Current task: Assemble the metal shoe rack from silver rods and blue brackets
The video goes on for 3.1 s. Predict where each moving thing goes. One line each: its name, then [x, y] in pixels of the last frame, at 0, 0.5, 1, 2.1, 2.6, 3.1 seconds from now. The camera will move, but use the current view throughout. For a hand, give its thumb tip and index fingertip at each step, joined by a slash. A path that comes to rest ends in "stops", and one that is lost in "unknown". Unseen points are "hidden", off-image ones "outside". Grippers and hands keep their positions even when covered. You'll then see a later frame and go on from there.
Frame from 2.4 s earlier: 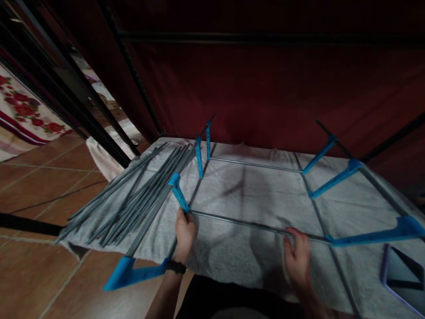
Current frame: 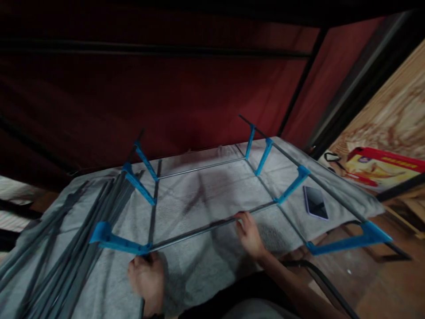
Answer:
left hand: [154, 252]/[151, 258] [150, 253]/[145, 261] [146, 253]/[144, 260] [145, 256]/[147, 257] [177, 282]/[178, 266] outside
right hand: [239, 224]/[234, 220] [280, 203]/[278, 197] [275, 199]/[273, 193] unknown

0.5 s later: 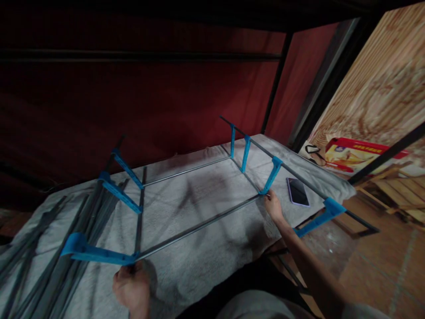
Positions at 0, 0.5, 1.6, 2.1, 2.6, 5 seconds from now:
left hand: [138, 262]/[133, 271] [134, 263]/[132, 270] [133, 266]/[135, 267] [168, 286]/[168, 271] outside unknown

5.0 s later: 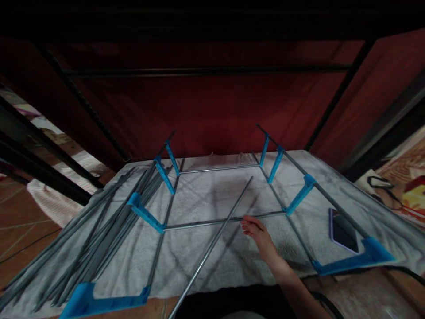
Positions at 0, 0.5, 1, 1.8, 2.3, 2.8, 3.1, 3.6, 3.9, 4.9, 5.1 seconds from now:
silver metal rod: hidden [229, 224] [215, 206] [217, 192] [218, 191] stops
right hand: [248, 224]/[245, 219] [251, 199]/[249, 200] unknown

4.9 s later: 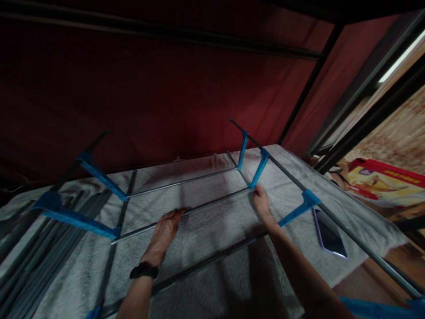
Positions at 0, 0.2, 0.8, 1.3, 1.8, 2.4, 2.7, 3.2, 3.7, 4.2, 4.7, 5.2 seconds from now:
shoe rack frame with blue brackets: [202, 236] [201, 236] [202, 237] [201, 238] [205, 237] [209, 236] [213, 234] [214, 229] stops
silver metal rod: [189, 211] [190, 211] [190, 210] [190, 209] [193, 210] [197, 210] stops
left hand: [177, 220]/[186, 211] [177, 220]/[186, 211] [182, 217]/[186, 211] [182, 216]/[188, 210] [181, 219]/[186, 211] [115, 252]/[103, 246] [118, 249]/[113, 239] [115, 246]/[113, 239] [115, 245]/[115, 242] [114, 246]/[116, 240] stops

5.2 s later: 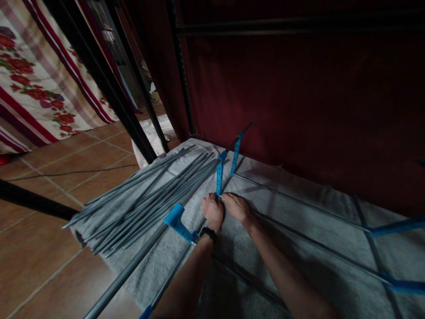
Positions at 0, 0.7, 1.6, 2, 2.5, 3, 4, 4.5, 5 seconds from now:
shoe rack frame with blue brackets: [284, 260] [282, 260] [281, 263] [279, 265] [277, 312] outside [277, 313] [279, 313] [274, 295]
silver metal rod: [289, 230] [287, 230] [287, 225] [287, 227] [286, 263] [287, 270] [286, 266] [290, 271] [290, 271]
left hand: [217, 198]/[217, 196] [217, 200]/[217, 197] [223, 189]/[221, 190] [221, 193]/[220, 192] [210, 216]/[208, 215] [211, 212]/[209, 211] [213, 215]/[213, 212] [212, 235]/[211, 231] [227, 184]/[228, 184]
right hand: [224, 199]/[220, 199] [223, 199]/[221, 201] [413, 304]/outside [417, 286]/[411, 282] outside outside [254, 252]/[249, 252] [285, 239]/[278, 228] [284, 223]/[280, 221]

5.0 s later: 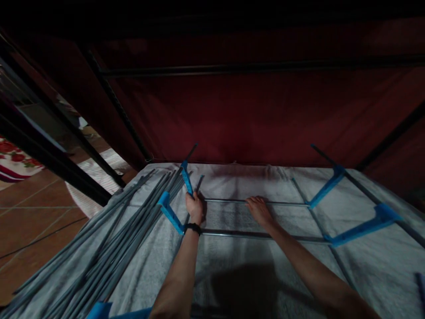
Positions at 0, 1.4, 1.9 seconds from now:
shoe rack frame with blue brackets: [256, 262] [258, 271] [258, 271]
left hand: [194, 193]/[195, 193] [245, 316]/[255, 296] unknown
right hand: [247, 205]/[245, 205] [250, 256]/[242, 246] [250, 261]/[242, 252]

